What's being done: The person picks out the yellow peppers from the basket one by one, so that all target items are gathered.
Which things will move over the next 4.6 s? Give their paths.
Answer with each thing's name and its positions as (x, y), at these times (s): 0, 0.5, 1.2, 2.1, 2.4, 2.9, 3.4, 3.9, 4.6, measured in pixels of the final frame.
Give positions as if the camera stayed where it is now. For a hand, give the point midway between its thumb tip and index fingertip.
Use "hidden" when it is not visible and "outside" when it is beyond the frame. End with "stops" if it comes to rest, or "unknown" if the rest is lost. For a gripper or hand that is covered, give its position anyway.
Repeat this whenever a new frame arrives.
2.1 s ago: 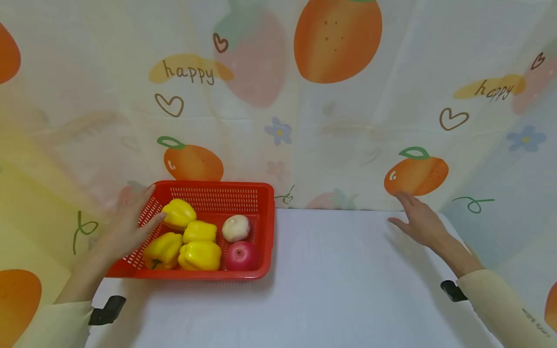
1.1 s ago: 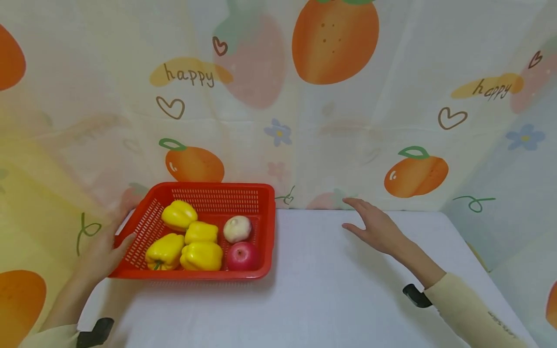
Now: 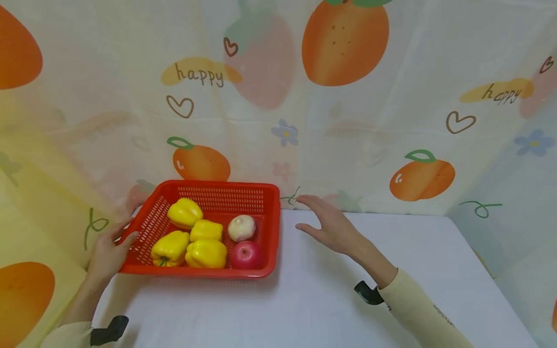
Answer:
yellow bell pepper: (207, 254) (207, 254) (207, 254) (197, 253) (202, 251) (194, 253) (206, 241) (230, 229) (286, 196)
right hand: (291, 213) (252, 223) (216, 248) (203, 252) (200, 248) (195, 252) (201, 238) (223, 227) (276, 194)

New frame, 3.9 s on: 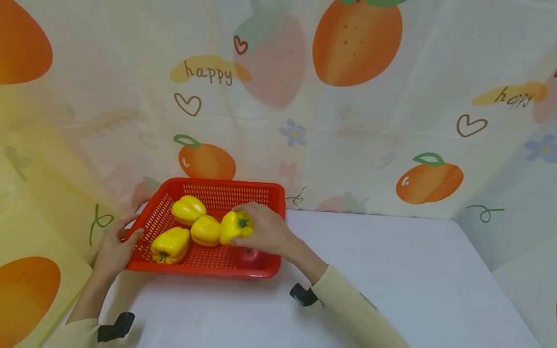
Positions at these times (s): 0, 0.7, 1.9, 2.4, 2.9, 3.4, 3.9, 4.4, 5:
yellow bell pepper: (236, 228) (293, 196) (323, 213) stops
right hand: (228, 227) (283, 194) (313, 207) (316, 205) (316, 204) (295, 187) (261, 191) (224, 200) (198, 216)

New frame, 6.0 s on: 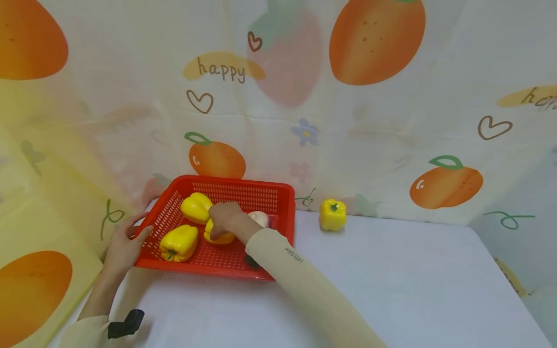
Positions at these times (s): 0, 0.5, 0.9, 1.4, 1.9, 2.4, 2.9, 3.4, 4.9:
yellow bell pepper: (218, 230) (212, 221) (220, 212) (252, 205) (285, 206) (325, 205) (355, 208) (368, 209) (363, 217)
right hand: (210, 230) (203, 217) (215, 209) (246, 201) (278, 205) (317, 203) (348, 207) (361, 208) (354, 205)

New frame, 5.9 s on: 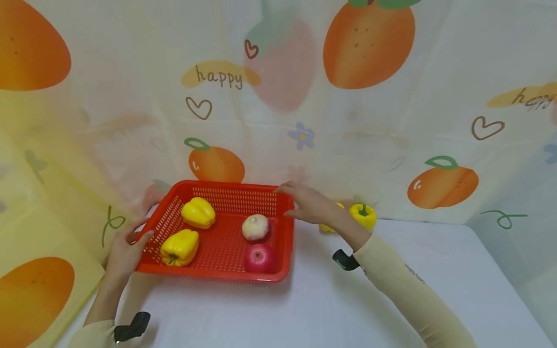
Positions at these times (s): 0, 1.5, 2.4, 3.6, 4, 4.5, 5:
yellow bell pepper: (180, 247) (180, 247) (178, 249) (211, 213) (253, 206) (300, 196) (375, 195)
right hand: (274, 205) (175, 234) (166, 250) (208, 214) (248, 207) (294, 198) (368, 196)

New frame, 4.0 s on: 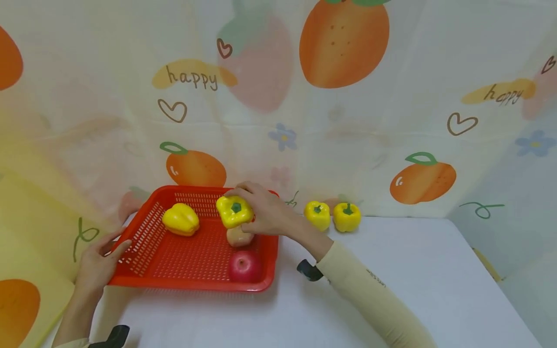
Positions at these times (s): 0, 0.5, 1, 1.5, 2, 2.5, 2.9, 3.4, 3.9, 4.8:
yellow bell pepper: (234, 211) (282, 198) (358, 194) (387, 208) (379, 216) stops
right hand: (230, 212) (277, 201) (352, 195) (381, 208) (374, 210) (377, 204) (367, 189) (321, 188) (278, 180) (223, 198)

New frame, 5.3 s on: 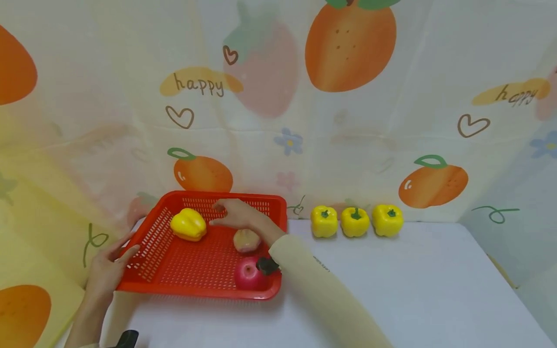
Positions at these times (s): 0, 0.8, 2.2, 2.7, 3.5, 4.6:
yellow bell pepper: (189, 224) (183, 223) (186, 221) (210, 220) (279, 202) (397, 195)
right hand: (206, 216) (169, 231) (182, 220) (202, 219) (271, 200) (391, 194)

